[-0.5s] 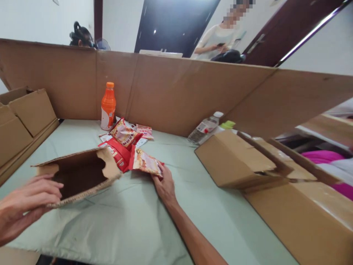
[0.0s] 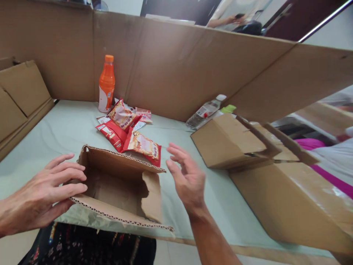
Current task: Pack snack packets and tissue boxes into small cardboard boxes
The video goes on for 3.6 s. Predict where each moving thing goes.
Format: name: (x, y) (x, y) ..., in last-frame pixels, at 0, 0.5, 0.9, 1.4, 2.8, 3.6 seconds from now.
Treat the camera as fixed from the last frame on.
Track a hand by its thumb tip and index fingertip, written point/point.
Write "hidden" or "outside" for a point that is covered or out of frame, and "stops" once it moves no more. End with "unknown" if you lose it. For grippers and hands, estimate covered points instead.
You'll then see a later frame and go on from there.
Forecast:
long taped cardboard box: (121, 188) (115, 189) (123, 183) (122, 177) (120, 170) (116, 169)
large red and cream snack packet: (143, 147) (143, 147) (143, 147) (143, 147) (204, 101) (107, 172)
left hand: (71, 192)/(88, 197) (70, 196)/(85, 202) (75, 192)/(87, 200) (75, 192)/(97, 195) (78, 181)/(96, 180) (75, 179)/(92, 178)
right hand: (162, 160)/(160, 149) (133, 198)/(135, 193) (168, 187)/(164, 191) (152, 174)/(145, 151) (183, 148)/(189, 160) (131, 178)/(123, 188)

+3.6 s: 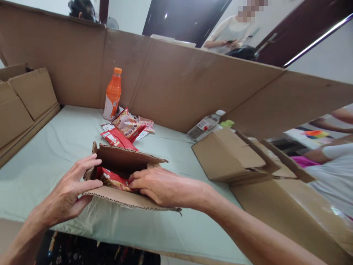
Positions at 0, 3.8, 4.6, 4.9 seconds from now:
large red and cream snack packet: (114, 180) (128, 183) stops
small pink snack packet: (146, 124) (187, 156) (117, 170) (125, 168)
right hand: (141, 189)/(131, 198) (188, 152)/(190, 158) (128, 177)/(123, 178) (147, 167)/(132, 164)

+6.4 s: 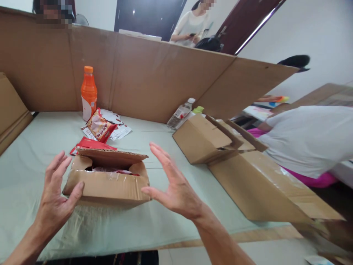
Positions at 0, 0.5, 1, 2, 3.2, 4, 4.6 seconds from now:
long taped cardboard box: (108, 179) (103, 176) (152, 192) (236, 181) stops
flat red snack packet: (91, 145) (91, 145) (91, 145) (91, 145) (106, 152) (125, 153) (125, 153)
left hand: (78, 179)/(72, 157) (73, 178)/(81, 171) unknown
right hand: (141, 189)/(147, 150) (126, 203)/(118, 170) (178, 222)/(169, 193) (171, 191)/(169, 181) (119, 157)/(116, 151) (204, 144)/(186, 133) (119, 233)/(107, 228)

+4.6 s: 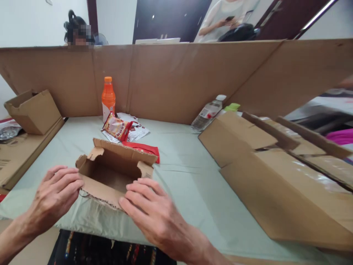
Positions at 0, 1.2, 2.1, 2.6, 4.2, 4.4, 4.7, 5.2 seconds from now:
taped cardboard box with notched flaps: (113, 175) (117, 177) (113, 182) (112, 181) (117, 169) (115, 174) (118, 183) (111, 186)
red and cream snack packet: (117, 128) (117, 128) (117, 128) (122, 114) (115, 173) (115, 175) (118, 179) (113, 182)
white Super Meal pouch: hidden hidden (127, 116) hidden (124, 117) (129, 119) (160, 97) (105, 170)
left hand: (77, 183)/(85, 185) (91, 180)/(90, 169) (85, 192)/(87, 175) (88, 191)/(88, 175) (101, 177)/(107, 177) (102, 177)/(109, 178) (105, 182)/(107, 185) (102, 183)/(100, 189)
right hand: (129, 207)/(120, 203) (143, 200)/(142, 181) (132, 131)/(131, 126) (130, 117)/(129, 117) (122, 124)/(125, 120) (130, 119)/(132, 118) (164, 115)/(161, 114) (131, 175)/(125, 178)

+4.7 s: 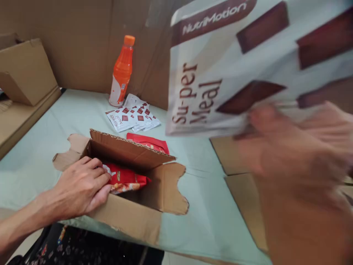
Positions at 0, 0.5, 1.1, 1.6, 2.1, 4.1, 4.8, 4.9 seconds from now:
taped cardboard box with notched flaps: (126, 184) (118, 181) (121, 186) (119, 177) (119, 187) (117, 163) (99, 160) (87, 167)
red and cream snack packet: (126, 179) (120, 182) (130, 186) (130, 186) (130, 186) hidden hidden hidden
white Super Meal pouch: (254, 66) (111, 167) (127, 174) (130, 165) (130, 172) hidden hidden hidden
white Super Meal pouch: (120, 119) (120, 119) (120, 119) (119, 115) hidden (123, 163) hidden hidden
left hand: (111, 182)/(109, 182) (108, 185)/(102, 187) (119, 187)/(113, 186) (116, 183)/(119, 180) (121, 182)/(113, 184) (87, 168)/(79, 140) (81, 170)/(85, 153) unknown
right hand: (227, 104)/(218, 101) (141, 174)/(131, 174) (163, 125)/(148, 127) (122, 114)/(125, 112) unknown

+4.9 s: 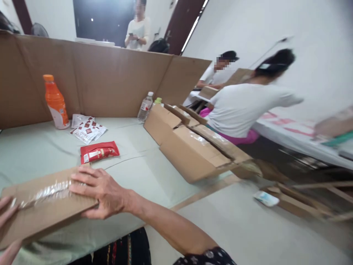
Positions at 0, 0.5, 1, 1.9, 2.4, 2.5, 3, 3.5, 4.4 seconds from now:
taped cardboard box with notched flaps: (44, 205) (148, 183) (147, 131) stops
small open cardboard box: outside outside outside outside outside outside (40, 189) (48, 188) (38, 201)
flat red snack packet: (100, 152) (100, 152) (100, 152) (83, 158) (84, 156) (85, 154) (109, 152) (122, 165) (27, 176)
right hand: (80, 214)/(69, 188) (170, 204)/(170, 179) (149, 137)/(155, 127) (89, 163)/(86, 155) (91, 161)/(86, 153) (92, 159)/(88, 151) (117, 151)/(112, 149) (123, 170)/(113, 158) (49, 168)/(40, 167)

